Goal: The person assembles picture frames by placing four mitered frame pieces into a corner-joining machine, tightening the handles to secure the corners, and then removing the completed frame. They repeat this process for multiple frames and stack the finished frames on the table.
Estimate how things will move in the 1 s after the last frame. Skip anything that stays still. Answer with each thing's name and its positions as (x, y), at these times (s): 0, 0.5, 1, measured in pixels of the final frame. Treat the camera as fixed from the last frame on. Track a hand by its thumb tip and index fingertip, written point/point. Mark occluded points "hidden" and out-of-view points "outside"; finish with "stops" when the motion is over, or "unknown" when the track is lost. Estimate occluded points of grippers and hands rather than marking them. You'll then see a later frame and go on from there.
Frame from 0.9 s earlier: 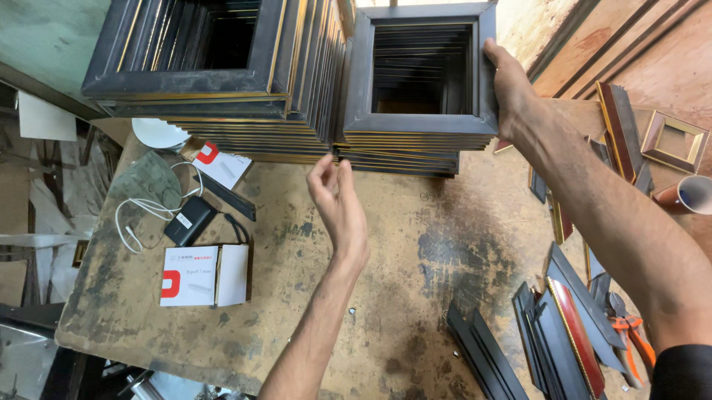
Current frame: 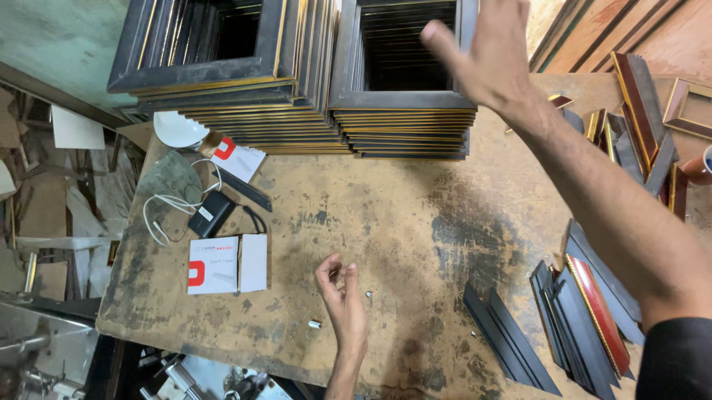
left hand: (353, 268)/(340, 257) (338, 309)/(330, 301) (391, 356)/(389, 343)
right hand: (429, 43)/outside (402, 121)/(395, 91) unknown

